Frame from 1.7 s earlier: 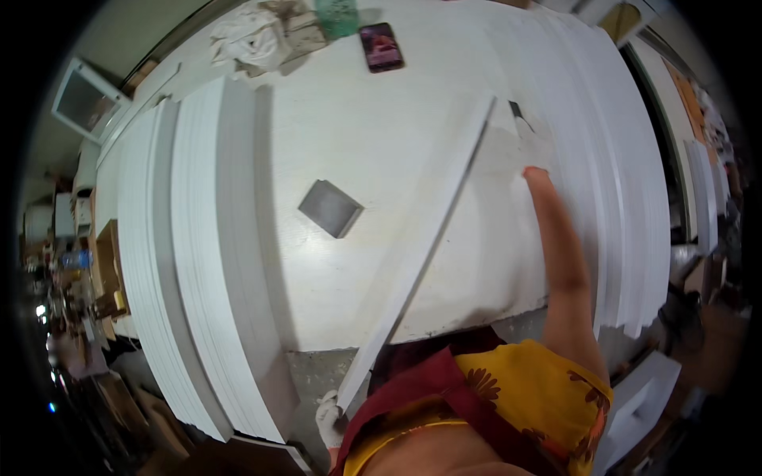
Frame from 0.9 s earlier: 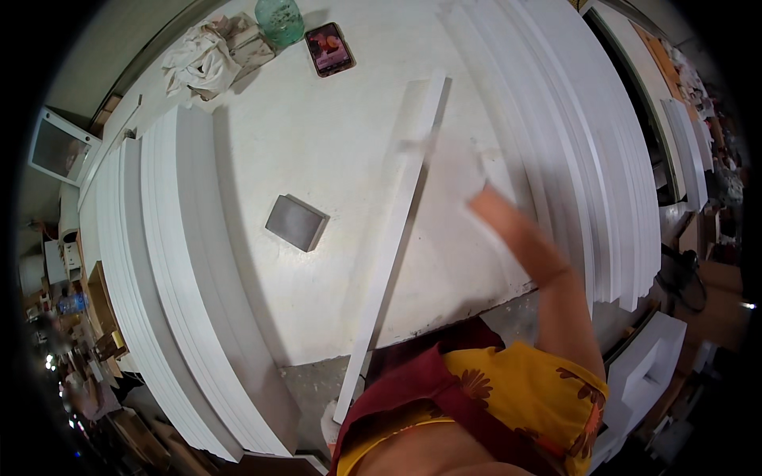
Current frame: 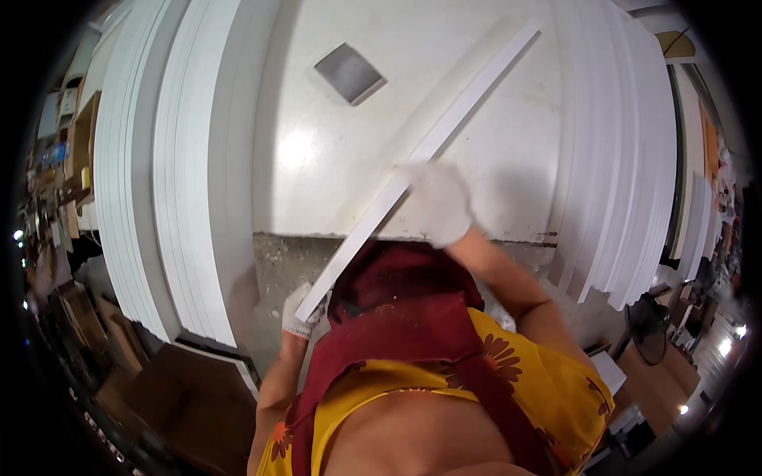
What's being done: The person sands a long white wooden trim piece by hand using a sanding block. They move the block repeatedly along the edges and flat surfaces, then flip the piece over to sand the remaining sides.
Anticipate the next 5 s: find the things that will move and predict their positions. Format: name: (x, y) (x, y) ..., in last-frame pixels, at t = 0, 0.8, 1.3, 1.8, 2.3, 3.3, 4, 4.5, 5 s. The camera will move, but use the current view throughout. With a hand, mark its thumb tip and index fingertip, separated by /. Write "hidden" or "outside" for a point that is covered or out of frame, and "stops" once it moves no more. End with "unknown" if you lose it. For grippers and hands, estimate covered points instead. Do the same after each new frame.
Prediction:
long white wooden trim piece: (429, 146) (432, 160) (428, 171) (425, 175) (418, 159) (436, 158) stops
thin metal scraper blade: (405, 168) (353, 271) (357, 250) (361, 228) (365, 205) (531, 38) (520, 46) (446, 111) (551, 31)
left hand: (302, 284)/(314, 292) (345, 255)/(361, 265) (351, 249)/(366, 247) (344, 258)/(356, 255) (312, 302)/(312, 279) (297, 299)/(322, 298) (293, 302)/(315, 301) stops
right hand: (411, 190)/(402, 173) (376, 285)/(356, 277) (362, 308)/(347, 305) (353, 304)/(344, 300) (375, 213)/(357, 204) (536, 49)/(531, 38) (531, 54)/(523, 45) (471, 117)/(457, 106) (548, 37)/(549, 31)

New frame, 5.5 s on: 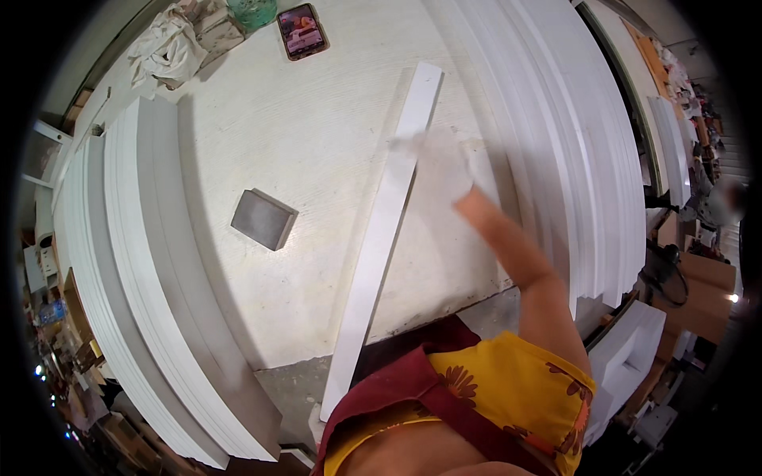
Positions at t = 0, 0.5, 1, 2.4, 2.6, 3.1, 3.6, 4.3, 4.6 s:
long white wooden trim piece: (382, 226) (392, 236) (387, 245) (367, 292) (365, 294) (366, 295) (360, 305) (371, 258) (386, 225)
thin metal scraper blade: (401, 144) (429, 68) hidden (354, 308) hidden hidden hidden (358, 222) (399, 94)
left hand: (309, 404)/(330, 396) (312, 401)/(335, 392) (319, 392)/(339, 386) (339, 361)/(354, 345) (339, 361)/(353, 346) (339, 357)/(356, 342) (339, 365)/(356, 343) (327, 370)/(345, 352) (329, 379)/(345, 362)
right hand: (416, 151)/(398, 142) (435, 78)/(432, 70) (365, 319)/(350, 313) (369, 319)/(353, 308) (358, 388)/(345, 383) (359, 387)/(343, 387) (368, 383)/(352, 387) (374, 229)/(361, 221) (407, 101)/(402, 92)

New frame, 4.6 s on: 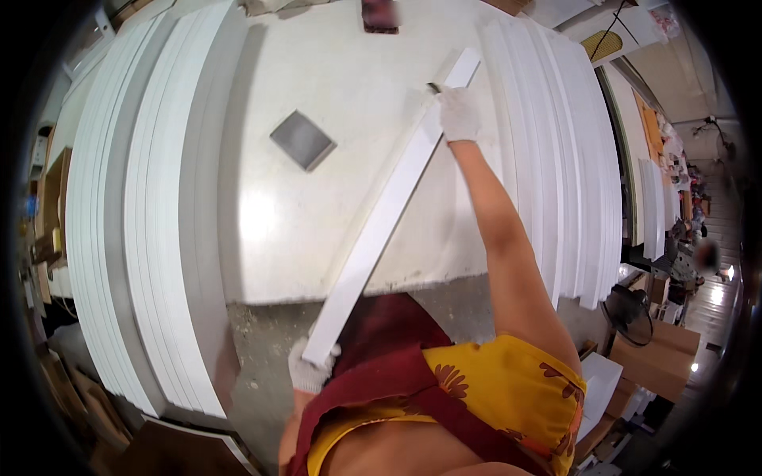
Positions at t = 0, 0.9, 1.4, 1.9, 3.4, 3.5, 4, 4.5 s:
long white wooden trim piece: (395, 196) (401, 196) (402, 186) (412, 186) (391, 209) (387, 213) (374, 231) (379, 232)
thin metal scraper blade: (436, 90) (469, 69) (468, 86) (488, 59) (424, 155) (430, 151) (329, 299) (393, 198)
left hand: (302, 341)/(322, 326) (303, 354)/(309, 348) (299, 354)/(306, 349) (302, 354)/(310, 347) (291, 325)/(316, 309) (299, 320)/(321, 310) (307, 312)/(323, 313) (312, 310)/(325, 309)
right hand: (441, 97)/(438, 90) (472, 81)/(476, 79) (470, 98)/(470, 96) (489, 63)/(490, 57) (425, 183)/(417, 164) (432, 173)/(424, 148) (350, 309)/(329, 301) (331, 350)/(312, 345)

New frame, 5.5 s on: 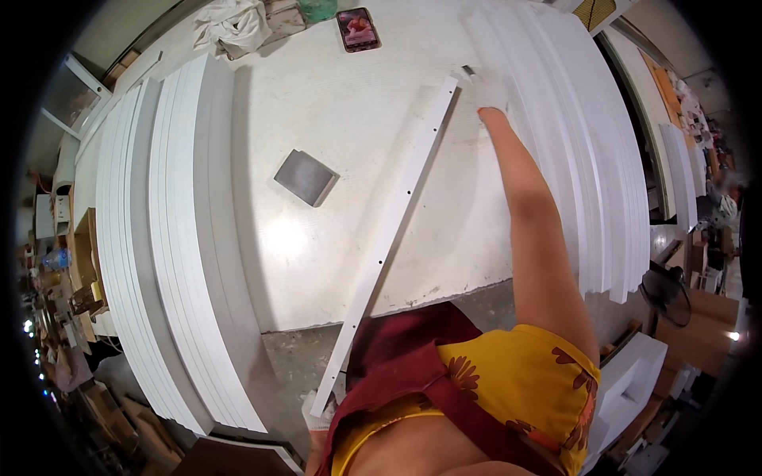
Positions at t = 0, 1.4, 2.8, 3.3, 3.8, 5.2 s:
long white wooden trim piece: (393, 226) (389, 234) (400, 219) (398, 228) (395, 249) (382, 244)
thin metal scraper blade: (469, 73) (429, 106) (445, 69) (339, 294) hidden (483, 224)
left hand: (326, 392)/(325, 399) (328, 395)/(328, 403) (308, 382)/(329, 372) (315, 373)/(339, 364) (335, 342)/(361, 326) (346, 386)/(326, 365)
right hand: (472, 79)/(469, 74) (443, 123)/(428, 113) (456, 72)/(457, 71) (373, 293)/(361, 288) (372, 301)/(371, 296) (320, 201)/(308, 167)

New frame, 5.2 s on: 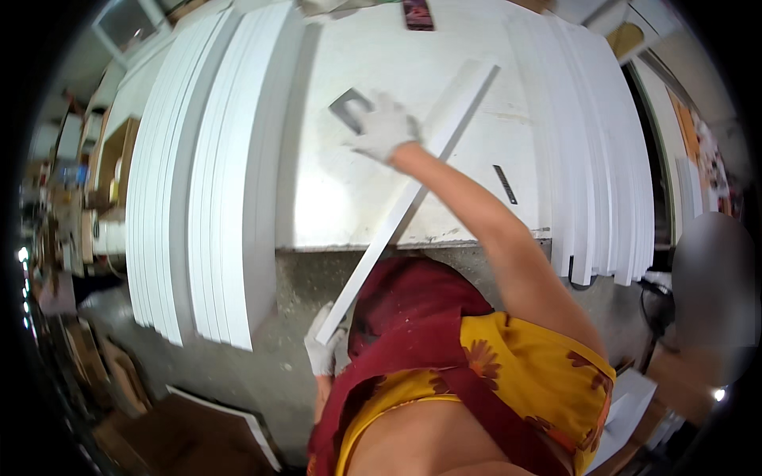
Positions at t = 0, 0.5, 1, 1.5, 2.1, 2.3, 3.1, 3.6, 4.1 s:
long white wooden trim piece: (412, 193) (416, 182) (408, 195) (421, 183) (423, 177) (420, 180) (417, 180) (417, 179) (422, 165)
gray sanding block: (354, 111) (408, 198) (484, 52) (418, 160) (351, 276) (422, 157) (362, 270) (497, 45) (392, 168)
left hand: (345, 327)/(330, 304) (333, 331)/(326, 322) (335, 337)/(325, 323) (347, 338)/(337, 320) (376, 280)/(366, 264) (383, 272)/(368, 254) (357, 315)/(348, 299) (346, 340)/(342, 328) (335, 322)/(351, 314)
right hand: (367, 137)/(364, 107) (417, 214)/(396, 192) (476, 64)/(482, 49) (426, 187)/(412, 166) (371, 287)/(355, 276) (411, 194)/(396, 178) (377, 286)/(356, 273) (493, 48)/(493, 41) (404, 190)/(386, 173)

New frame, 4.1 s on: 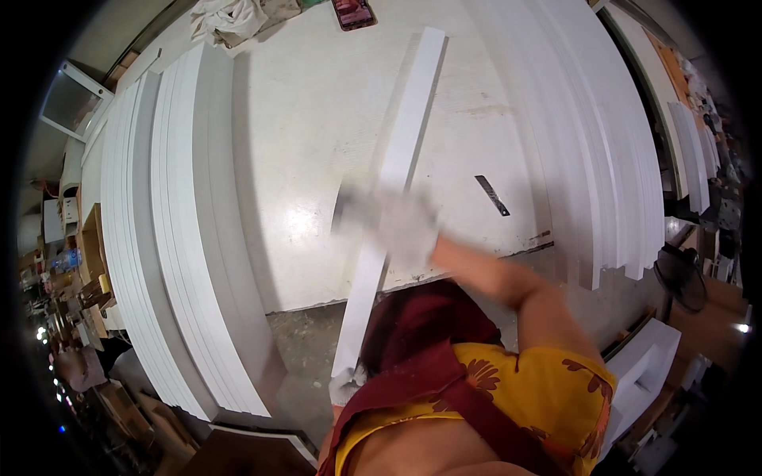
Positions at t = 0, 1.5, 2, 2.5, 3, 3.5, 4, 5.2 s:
long white wooden trim piece: (392, 184) (378, 239) (375, 238) (369, 250) (370, 247) (372, 260) (368, 224) (371, 223)
gray sanding block: (355, 209) (338, 319) (345, 286) (366, 239) (363, 236) (359, 234) (349, 259) (346, 348)
left hand: (341, 372)/(355, 358) (359, 348)/(358, 327) (341, 342)/(353, 322) (340, 344)/(351, 325) (353, 342)/(359, 325) (360, 345)/(371, 334) (353, 373)/(357, 370) (357, 379)/(367, 375)
right hand: (375, 228)/(351, 213) (363, 331)/(344, 323) (362, 310)/(346, 305) (382, 259)/(360, 250) (373, 373)/(356, 371) (378, 257)/(354, 245) (370, 274)/(338, 273) (366, 363)/(346, 358)

